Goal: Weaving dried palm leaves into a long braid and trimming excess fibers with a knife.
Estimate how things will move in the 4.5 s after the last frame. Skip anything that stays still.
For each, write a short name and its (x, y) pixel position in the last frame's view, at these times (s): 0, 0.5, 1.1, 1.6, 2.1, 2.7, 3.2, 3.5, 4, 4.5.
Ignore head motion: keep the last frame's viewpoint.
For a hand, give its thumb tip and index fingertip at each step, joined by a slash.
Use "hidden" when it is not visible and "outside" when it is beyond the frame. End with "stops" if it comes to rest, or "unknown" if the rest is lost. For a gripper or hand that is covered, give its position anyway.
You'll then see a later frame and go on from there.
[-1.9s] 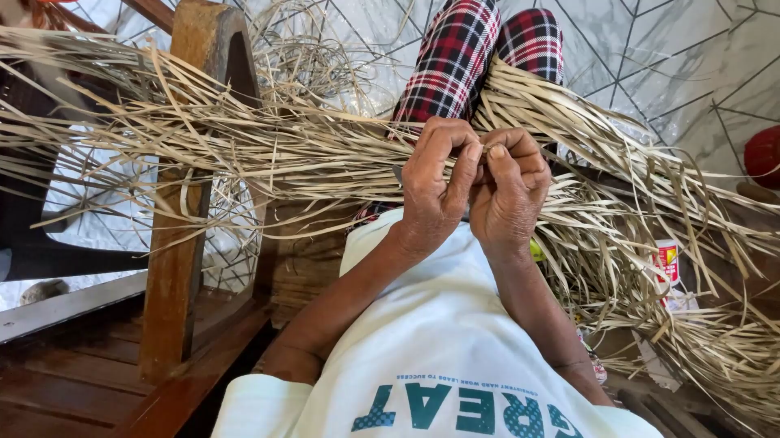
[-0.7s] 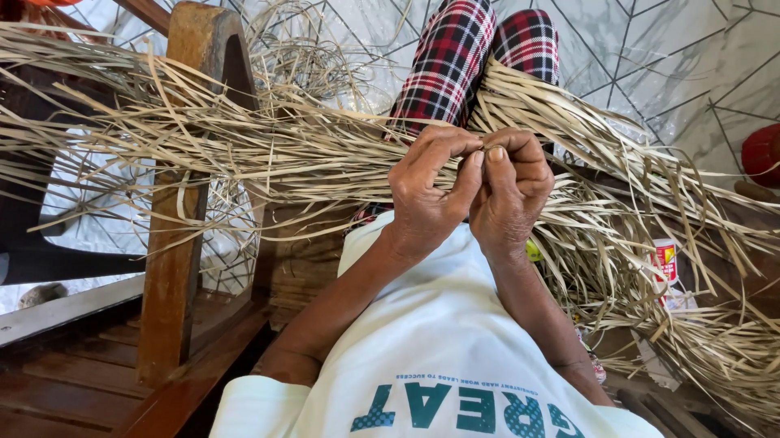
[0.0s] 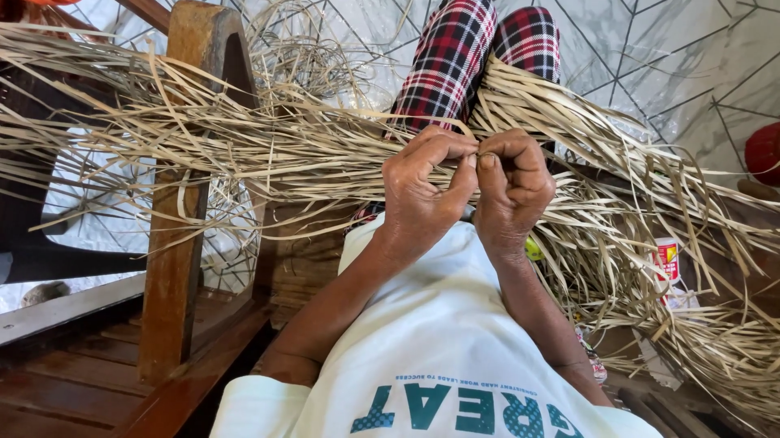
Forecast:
long dried palm leaf strip: (475, 141) (472, 144) (485, 146) (485, 142) (478, 147) (482, 145) (495, 144) (490, 140) (496, 139) (502, 136)
left hand: (472, 155)/(479, 152) (468, 154)/(477, 153) (486, 147)/(482, 148) (475, 141)/(478, 144) (453, 138)/(461, 143) (447, 140)/(460, 145) (503, 153)/(486, 127) (471, 132)/(480, 131) (474, 132)/(480, 134) (501, 146)/(486, 131)
right hand: (490, 146)/(486, 152) (483, 146)/(479, 155) (495, 146)/(489, 153) (490, 147)/(494, 148) (502, 143)/(495, 149) (521, 155)/(512, 161) (525, 153)/(517, 156) (532, 140)/(523, 144) (535, 140)/(529, 143) (543, 142)/(541, 144)

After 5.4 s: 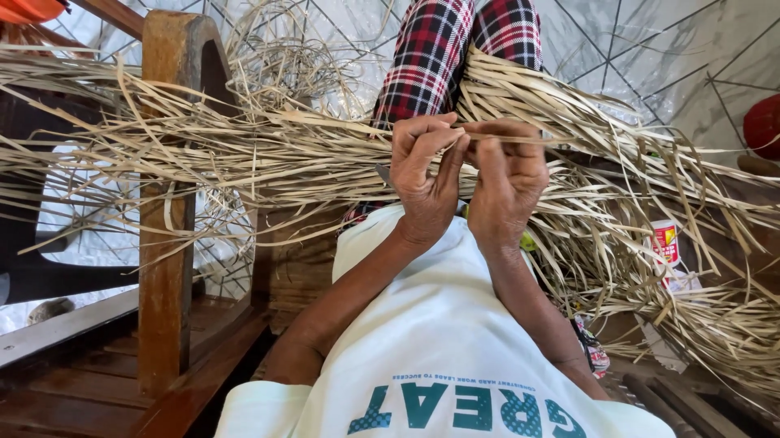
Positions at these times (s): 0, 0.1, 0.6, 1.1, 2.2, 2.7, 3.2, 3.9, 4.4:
long dried palm leaf strip: (473, 135) (471, 136) (470, 136) (468, 138) (457, 129) (475, 130) (465, 130) (472, 128) (478, 124)
left hand: (465, 135)/(464, 130) (466, 138)/(465, 134) (463, 146)/(457, 136) (456, 141)/(455, 133) (419, 131)/(427, 134) (423, 126)/(431, 129) (421, 128)/(433, 129) (426, 125)/(440, 126) (430, 127)/(444, 128)
right hand: (519, 137)/(517, 139) (518, 135)/(512, 138) (514, 133)/(509, 139) (513, 131)/(504, 139) (494, 123)/(498, 130) (496, 123)/(496, 135) (476, 127)/(486, 123) (512, 124)/(510, 130) (502, 118)/(502, 119)

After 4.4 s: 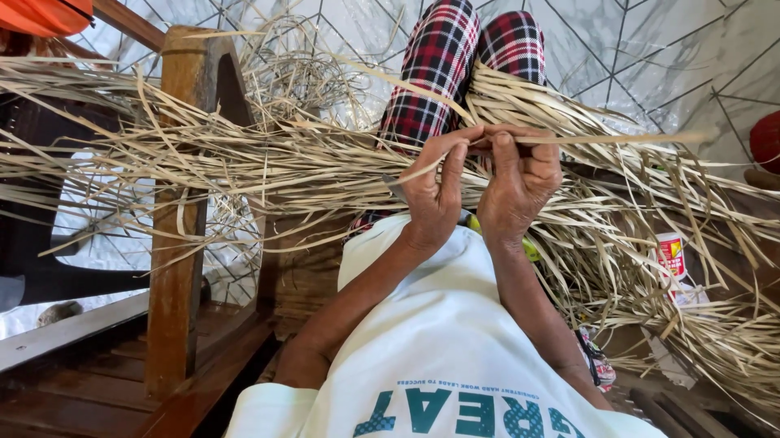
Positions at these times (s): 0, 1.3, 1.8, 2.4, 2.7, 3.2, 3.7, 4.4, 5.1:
long dried palm leaf strip: (481, 136) (461, 130) (460, 127) (527, 127) (529, 112) (466, 135) (430, 103) (458, 108) (396, 121)
left hand: (436, 139)/(449, 140) (416, 127)/(424, 130) (392, 116)/(404, 123) (514, 140)/(505, 140) (395, 102)/(383, 129) (458, 136)/(460, 136) (376, 101)/(381, 113) (305, 88)/(312, 100) (72, 82)/(88, 91)
right hand: (505, 131)/(505, 131) (517, 127)/(517, 127) (534, 121)/(530, 123) (560, 117)/(568, 112) (696, 116)/(705, 119) (478, 132)/(471, 123) (592, 113)/(613, 78) (651, 129)/(647, 120) (732, 152)/(727, 154)

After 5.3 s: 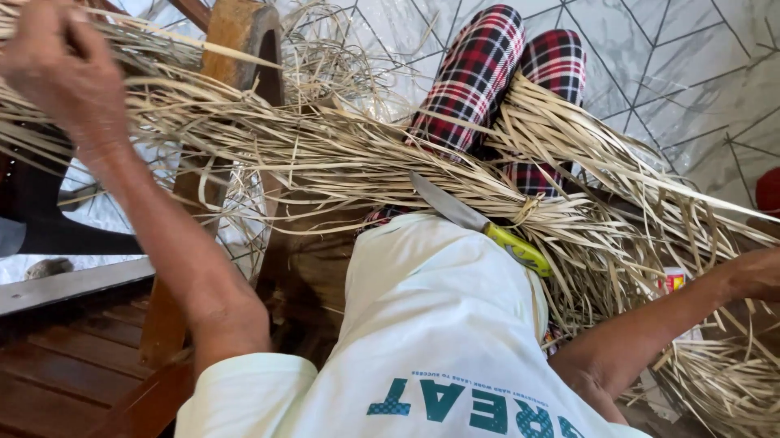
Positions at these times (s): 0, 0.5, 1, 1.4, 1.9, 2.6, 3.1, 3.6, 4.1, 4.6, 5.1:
long dried palm leaf strip: (475, 127) (576, 93) (523, 120) (546, 135) (526, 179) (513, 152) (527, 156) (513, 162) (473, 168) (529, 155) (543, 158)
left hand: (61, 10)/(81, 24) (505, 142)/(509, 134) (473, 101)/(494, 95) (520, 139)/(526, 163) (453, 182)/(443, 204) (79, 163)/(91, 178) (486, 119)/(475, 85) (446, 180)/(433, 182) (316, 197)/(315, 188) (528, 157)/(515, 159) (422, 186)/(416, 194)
right hand: (777, 192)/(773, 191) (636, 137)/(624, 133) (583, 127)/(573, 121) (571, 163)/(525, 135) (594, 149)/(579, 149) (650, 126)/(631, 128) (591, 129)/(565, 129) (596, 126)/(572, 126) (600, 118)/(573, 121) (549, 132)/(521, 136) (575, 123)/(544, 130)

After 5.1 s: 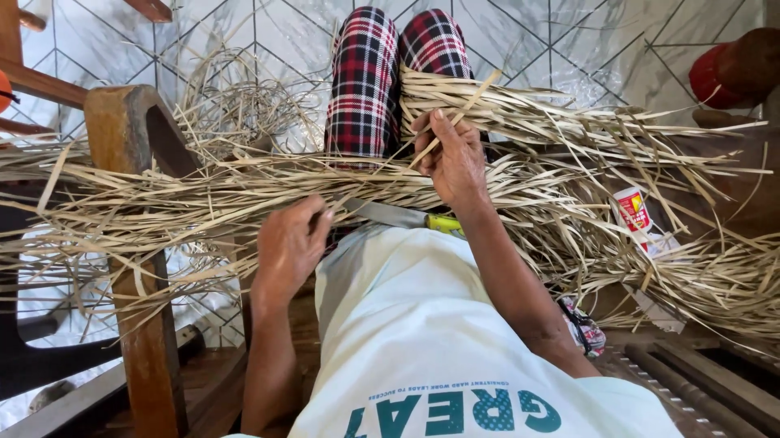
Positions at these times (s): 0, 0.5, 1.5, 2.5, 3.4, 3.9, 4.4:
long dried palm leaf strip: (424, 152) (423, 155) (454, 132) (391, 132) (319, 163) (318, 190) (381, 69)
left hand: (325, 215)/(324, 225) (260, 240)/(260, 250) (375, 176)/(365, 192) (377, 138)/(372, 144) unknown
right hand: (438, 110)/(415, 125) (440, 111)/(416, 124) (612, 63)/(593, 54) (423, 103)/(421, 105) (453, 95)/(440, 128) (427, 116)/(423, 144) (511, 75)/(487, 113)

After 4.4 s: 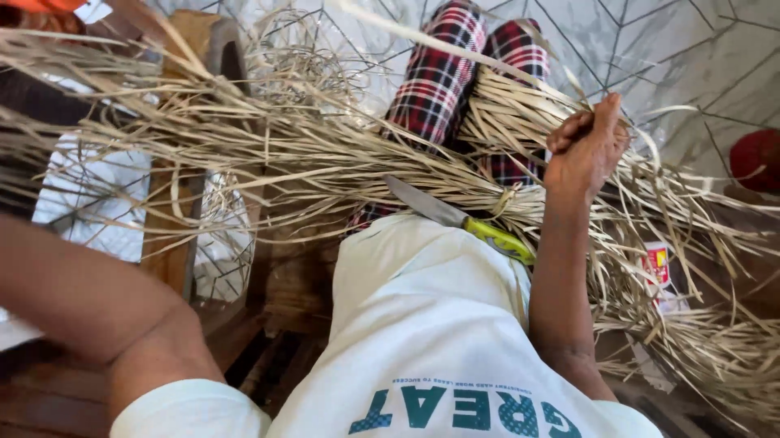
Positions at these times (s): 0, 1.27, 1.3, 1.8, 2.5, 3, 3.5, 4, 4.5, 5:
long dried palm leaf strip: (487, 61) (479, 136) (478, 136) (476, 151) (399, 46) (391, 45) (453, 111) (473, 152) (435, 127) (444, 109)
knife with lime-green handle: (466, 221) (466, 221) (466, 221) (466, 221) (464, 228) (566, 236) (533, 238) (516, 257) (543, 263) (502, 220)
left hand: (141, 70)/(165, 104) (363, 23)/(387, 38) (361, 21)/(386, 37) (327, 4)/(355, 20) (386, 58)/(414, 63) (381, 56)/(409, 89) (434, 107)/(453, 145) (457, 134)/(486, 162) (421, 118)/(439, 129) (422, 112)/(447, 134)
right hand: (619, 98)/(582, 129) (588, 195)/(580, 216) (589, 197)/(582, 218) (610, 221)/(619, 259) (443, 226)/(443, 216) (548, 249)/(551, 237) (528, 218)/(507, 232) (514, 218)/(510, 253) (526, 228)/(494, 217) (493, 214)/(482, 210)

